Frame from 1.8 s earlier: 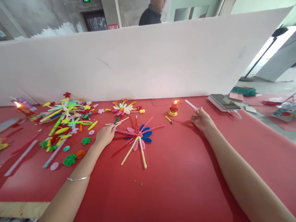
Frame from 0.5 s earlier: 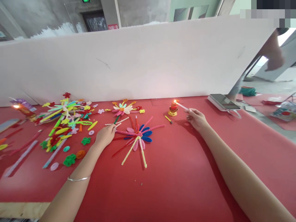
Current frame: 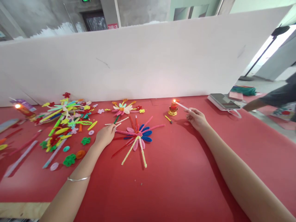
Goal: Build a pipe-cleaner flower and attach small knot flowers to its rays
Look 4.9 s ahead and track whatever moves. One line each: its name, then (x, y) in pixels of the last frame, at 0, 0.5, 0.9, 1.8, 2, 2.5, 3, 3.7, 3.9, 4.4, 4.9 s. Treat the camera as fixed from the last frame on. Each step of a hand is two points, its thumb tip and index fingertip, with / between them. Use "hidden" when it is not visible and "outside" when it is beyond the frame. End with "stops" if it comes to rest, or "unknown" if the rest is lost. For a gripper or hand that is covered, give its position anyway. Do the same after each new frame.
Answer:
translucent glue stick: (183, 107) (184, 107) (184, 107) (184, 107) (184, 107) (183, 106) (183, 106) (183, 107) (186, 107) (170, 115) (154, 126)
cream pipe-cleaner piece: (117, 125) (116, 125) (116, 125) (117, 125) (117, 125) (117, 125) (117, 126) (117, 126) (117, 125) (122, 125) (134, 135)
left hand: (115, 128)/(115, 128) (115, 128)/(115, 128) (115, 128)/(115, 128) (115, 128)/(115, 129) (115, 128)/(115, 129) (115, 128)/(115, 129) (115, 128)/(115, 128) (115, 128)/(115, 128) (115, 128)/(116, 128) (122, 127)/(123, 128) (135, 135)/(136, 140)
right hand: (188, 111)/(189, 110) (188, 111)/(189, 111) (188, 111)/(189, 110) (188, 111)/(190, 111) (188, 110)/(189, 111) (188, 109)/(189, 112) (188, 108)/(189, 113) (187, 108)/(188, 113) (190, 109)/(192, 113) (175, 115)/(178, 114) (160, 125)/(157, 125)

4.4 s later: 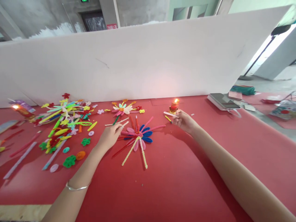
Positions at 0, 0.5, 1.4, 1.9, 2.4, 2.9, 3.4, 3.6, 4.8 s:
translucent glue stick: (170, 115) (154, 126) (150, 131) (150, 134) (151, 136) (152, 126) (158, 122) (154, 126) (157, 125)
cream pipe-cleaner piece: (123, 126) (135, 135) (137, 141) (138, 141) (138, 141) (140, 138) (137, 136) (140, 140) (150, 136)
left hand: (122, 127)/(123, 128) (136, 136)/(136, 140) (139, 141)/(138, 146) (139, 142)/(138, 143) (139, 142)/(137, 143) (140, 139)/(139, 145) (138, 133)/(140, 137) (140, 134)/(142, 138) (133, 134)/(135, 135)
right hand: (176, 115)/(178, 114) (160, 125)/(158, 125) (154, 131)/(155, 131) (150, 135)/(153, 134) (149, 137)/(152, 137) (156, 126)/(158, 128) (151, 128)/(156, 131) (143, 141)/(150, 137) (155, 136)/(159, 134)

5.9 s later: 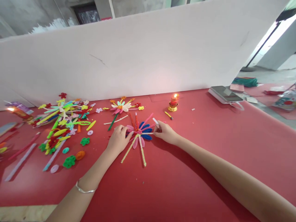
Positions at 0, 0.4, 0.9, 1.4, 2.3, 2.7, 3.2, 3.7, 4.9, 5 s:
translucent glue stick: (156, 122) (155, 124) (155, 124) (154, 125) (152, 128) (153, 127) (151, 129) (151, 130) (160, 121) (163, 118)
left hand: (131, 132)/(129, 132) (131, 132)/(129, 133) (138, 137)/(141, 132) (137, 138)/(142, 134) (134, 135)/(141, 133) (132, 136)/(140, 133) (137, 136)/(142, 136) (137, 137)/(141, 135) (117, 130)/(124, 129) (119, 130)/(125, 130)
right hand: (156, 133)/(157, 130) (155, 134)/(156, 131) (154, 134)/(157, 131) (155, 134)/(157, 132) (153, 134)/(156, 133) (152, 134)/(156, 133) (154, 134)/(155, 134) (153, 134)/(156, 134) (157, 126)/(162, 127) (159, 124)/(163, 125)

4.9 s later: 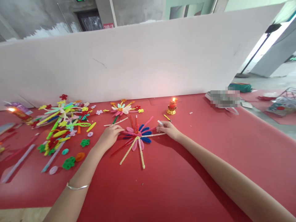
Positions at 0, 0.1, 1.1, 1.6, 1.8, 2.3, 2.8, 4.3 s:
translucent glue stick: (160, 123) (163, 121) (164, 116) (166, 111) (170, 109) (182, 104) (179, 106) (178, 107)
small green knot flower: (85, 142) (85, 142) (89, 143) (90, 143) (95, 139) (106, 127) (114, 125) (117, 128)
left hand: (118, 131)/(125, 131) (120, 132)/(125, 132) (98, 129)/(97, 128) (89, 136)/(89, 136) unknown
right hand: (157, 129)/(162, 129) (159, 126)/(163, 128) (164, 123)/(164, 119) (169, 116)/(165, 113) (172, 114)/(169, 109) (182, 110)/(181, 108) (181, 110)/(179, 112) (178, 111)/(178, 111)

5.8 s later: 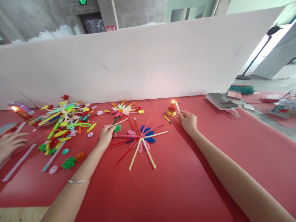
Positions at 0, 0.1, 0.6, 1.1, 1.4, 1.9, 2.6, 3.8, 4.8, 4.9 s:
translucent glue stick: (178, 108) (178, 108) (154, 123) (149, 126) (148, 127) (145, 135) (146, 136) (146, 137) (171, 110) (163, 119)
small green knot flower: (117, 128) (117, 128) (132, 131) (138, 135) (140, 137) (139, 137) (140, 138) (139, 137) (107, 122) (115, 122)
left hand: (116, 126)/(117, 129) (116, 126)/(117, 128) (130, 129)/(131, 131) (136, 133)/(136, 134) (137, 134)/(138, 136) (140, 137)/(137, 133) (139, 138)/(135, 134) (138, 139)/(131, 138) (108, 123)/(103, 125) (114, 124)/(108, 125)
right hand: (178, 112)/(177, 114) (179, 112)/(178, 114) (159, 123)/(162, 131) (155, 127)/(151, 131) (154, 128)/(152, 133) (150, 134)/(150, 140) (149, 136)/(149, 140) (150, 138)/(149, 140) (171, 111)/(174, 119) (163, 127)/(167, 127)

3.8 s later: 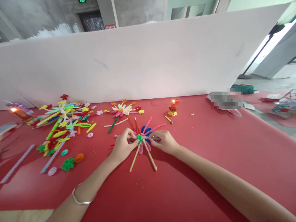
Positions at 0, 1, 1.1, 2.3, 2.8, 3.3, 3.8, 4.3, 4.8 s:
translucent glue stick: (147, 138) (172, 110) (164, 119) (145, 142) (142, 153) (145, 144) (146, 135) hidden hidden
pink and blue pipe-cleaner flower with rays: (142, 137) (142, 137) (142, 137) (135, 136) (134, 136) (135, 129) stops
cream pipe-cleaner piece: (155, 136) (155, 136) (155, 136) (144, 153) (139, 154) (141, 145) (143, 143) (140, 144) (140, 144)
small green knot flower: (140, 138) (107, 122) (115, 122) (125, 127) (129, 139) (131, 155) (138, 155) (143, 156) (144, 157)
left hand: (139, 140)/(132, 139) (108, 123)/(103, 125) (114, 124)/(108, 125) (125, 128)/(118, 126) (128, 139)/(125, 136) (131, 154)/(130, 149) (139, 154)/(135, 153) (142, 155)/(139, 155) (142, 156)/(140, 155)
right hand: (151, 139)/(150, 141) (172, 111)/(176, 119) (164, 128)/(168, 127) (150, 156)/(148, 153) (148, 161)/(143, 164) (147, 152)/(147, 153) (148, 147)/(147, 144) (142, 148)/(146, 143) (142, 148)/(147, 144)

